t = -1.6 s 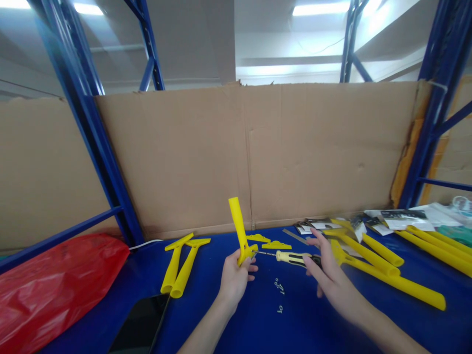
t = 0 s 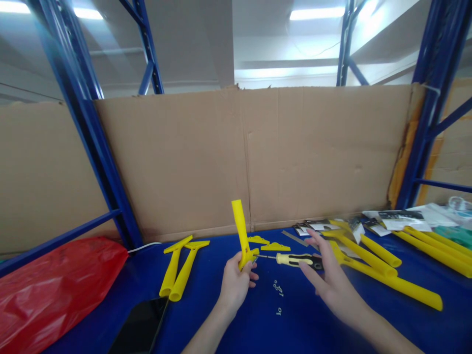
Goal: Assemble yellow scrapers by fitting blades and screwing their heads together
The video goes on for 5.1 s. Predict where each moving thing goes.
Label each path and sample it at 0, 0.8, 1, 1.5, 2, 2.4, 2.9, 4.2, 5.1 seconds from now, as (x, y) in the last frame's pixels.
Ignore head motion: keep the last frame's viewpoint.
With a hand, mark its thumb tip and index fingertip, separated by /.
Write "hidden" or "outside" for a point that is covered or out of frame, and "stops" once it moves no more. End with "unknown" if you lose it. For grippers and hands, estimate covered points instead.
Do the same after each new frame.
yellow scraper with blade: (243, 236) (241, 235) (241, 236) (243, 236) (244, 235) (246, 231) (264, 250) (376, 258) (376, 258)
yellow and black screwdriver: (291, 260) (290, 265) (290, 261) (289, 261) (289, 268) (297, 255) (300, 264) (296, 263) (296, 263)
yellow scraper handle: (186, 269) (186, 269) (186, 269) (186, 269) (186, 269) (186, 269) (186, 269) (231, 254) (246, 287)
thin metal blade: (294, 237) (294, 237) (294, 237) (294, 237) (294, 237) (294, 237) (294, 237) (293, 237) (279, 229)
left hand: (252, 260)/(255, 254) (250, 260)/(253, 253) (252, 260)/(254, 255) (253, 260)/(254, 255) (255, 257)/(253, 253) (246, 252)/(244, 252) (245, 239)/(246, 250) (235, 248)/(231, 241) (260, 247)/(255, 250)
right hand: (305, 257)/(301, 235) (302, 258)/(292, 250) (302, 263)/(294, 243) (303, 259)/(293, 247) (301, 257)/(291, 252) (307, 252)/(303, 241) (299, 265)/(296, 237) (296, 243)/(296, 239) (288, 234)/(292, 243)

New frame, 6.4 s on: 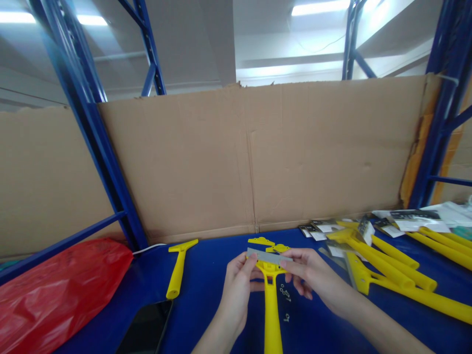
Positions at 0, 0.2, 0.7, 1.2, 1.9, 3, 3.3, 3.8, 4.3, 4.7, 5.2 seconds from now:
thin metal blade: (269, 258) (270, 260) (255, 249) (255, 251) (258, 254) (257, 252) (257, 253) hidden hidden hidden (269, 258)
yellow clamp plate: (280, 248) (280, 248) (280, 248) (283, 252) (276, 234) (268, 257) (268, 259) (268, 257) (270, 260) (271, 262) (269, 265)
left hand: (262, 250)/(265, 255) (262, 251)/(266, 259) (245, 248)/(250, 248) (245, 250)/(251, 249) (248, 252)/(254, 252) (251, 252)/(255, 253) (249, 253)/(256, 254) (251, 247)/(254, 241) (255, 249)/(256, 242) (257, 248)/(256, 244) (254, 256)/(258, 248)
right hand: (276, 260)/(275, 261) (274, 265)/(279, 273) (283, 241)/(280, 247) (282, 248)/(283, 244) (281, 235)/(276, 234) (271, 259)/(265, 250) (271, 260)/(265, 252) (273, 262)/(267, 254) (270, 267)/(262, 255) (270, 269)/(260, 253) (268, 266)/(267, 248)

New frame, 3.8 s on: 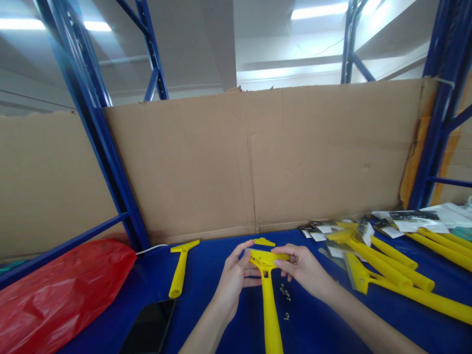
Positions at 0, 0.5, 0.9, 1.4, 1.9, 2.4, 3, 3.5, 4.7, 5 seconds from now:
yellow scraper handle: (269, 302) (271, 303) (270, 302) (270, 305) (275, 304) (276, 300) (307, 280) (303, 287) (292, 296) (293, 297)
thin metal blade: hidden hidden hidden (269, 259) (271, 258) (265, 249) (290, 228) (283, 232) (269, 242) (266, 245)
yellow clamp plate: (268, 257) (270, 260) (271, 262) (269, 265) (272, 263) (266, 254) (290, 233) (284, 236) (272, 247) (269, 250)
left hand: (252, 247)/(255, 242) (256, 249)/(256, 243) (258, 248)/(257, 244) (255, 256)/(259, 248) (261, 256)/(261, 249) (256, 252)/(254, 245) (280, 285)/(279, 284) (291, 309)/(291, 314) (259, 251)/(256, 251) (265, 254)/(255, 242)
right hand: (274, 262)/(268, 254) (271, 267)/(262, 255) (270, 268)/(260, 254) (268, 266)/(267, 249) (267, 265)/(269, 258) (268, 254)/(270, 261) (290, 236)/(288, 245) (285, 238)/(282, 251) (268, 252)/(269, 268) (268, 253)/(270, 269)

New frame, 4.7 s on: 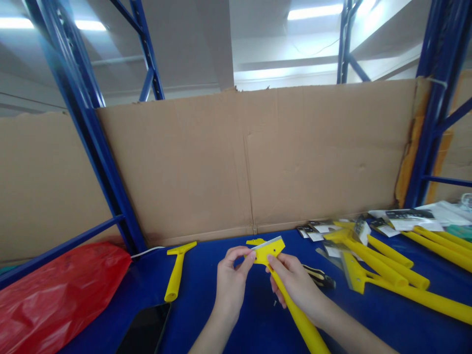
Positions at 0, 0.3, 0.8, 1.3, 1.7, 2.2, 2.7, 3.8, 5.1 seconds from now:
yellow and black screwdriver: (311, 272) (311, 272) (311, 272) (311, 272) (311, 272) (311, 272) (311, 272) (299, 270) (286, 273)
yellow scraper handle: (289, 298) (290, 299) (315, 289) (248, 225) (250, 230) (260, 231) (263, 231) (249, 230) (245, 229)
thin metal blade: (266, 243) (263, 246) (273, 245) (262, 252) (266, 260) hidden hidden (267, 258) (255, 255)
small metal screw: (274, 303) (274, 303) (274, 303) (274, 303) (269, 286) (264, 268) hidden hidden hidden
left hand: (256, 252)/(253, 252) (261, 255)/(252, 243) (259, 265)/(269, 255) (254, 255)/(252, 255) (260, 262)/(258, 261) (276, 267)/(267, 268) (276, 267)/(270, 271) (259, 264)/(258, 261) (245, 262)/(249, 259)
right hand: (265, 253)/(266, 270) (265, 254)/(267, 271) (277, 248)/(279, 267) (271, 272)/(274, 281) (277, 301)/(274, 309) (266, 265)/(263, 273) (267, 265)/(263, 275) (301, 268)/(297, 260) (298, 273)/(292, 265)

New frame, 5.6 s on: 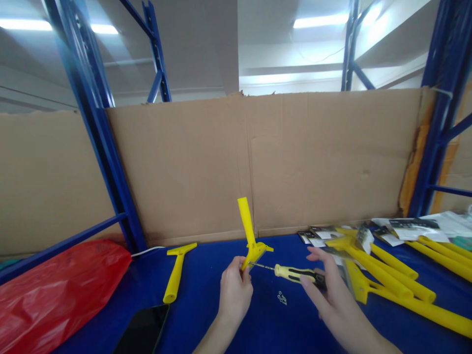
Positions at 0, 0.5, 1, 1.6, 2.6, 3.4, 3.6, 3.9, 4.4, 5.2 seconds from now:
right hand: (306, 271)/(304, 252) (305, 277)/(300, 258) (306, 276)/(302, 255) (304, 276)/(296, 257) (303, 279)/(301, 250) (309, 274)/(311, 240) (308, 271)/(307, 243) (306, 269)/(309, 240) (307, 268)/(299, 252) (308, 266)/(302, 249)

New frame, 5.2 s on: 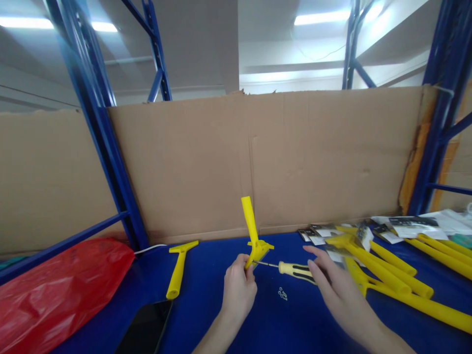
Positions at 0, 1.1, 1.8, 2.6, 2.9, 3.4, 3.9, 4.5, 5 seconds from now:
yellow and black screwdriver: (294, 269) (291, 269) (303, 259) (289, 274) stops
yellow scraper handle: (252, 229) (250, 229) (245, 223) (325, 291) (319, 296) (311, 299) (306, 316) (298, 325) (298, 321)
thin metal blade: hidden hidden hidden (289, 238) (284, 243) (278, 250) (274, 256) (265, 265) (265, 264)
yellow clamp plate: hidden hidden hidden (290, 245) (286, 249) (280, 256) (277, 265) (262, 280) (263, 280)
left hand: (249, 267)/(254, 263) (246, 265)/(252, 262) (243, 256)/(246, 254) (266, 271)/(266, 261) (278, 294)/(281, 293) (276, 297)/(276, 295) (277, 270)/(275, 272) (274, 274)/(263, 266) (274, 272)/(269, 258)
right hand: (309, 263)/(303, 246) (303, 271)/(295, 248) (308, 265)/(306, 270) (297, 259)/(295, 258) (294, 263)/(291, 262) (289, 271)/(283, 265) (280, 289)/(272, 281) (271, 303)/(271, 309) (274, 300)/(276, 308)

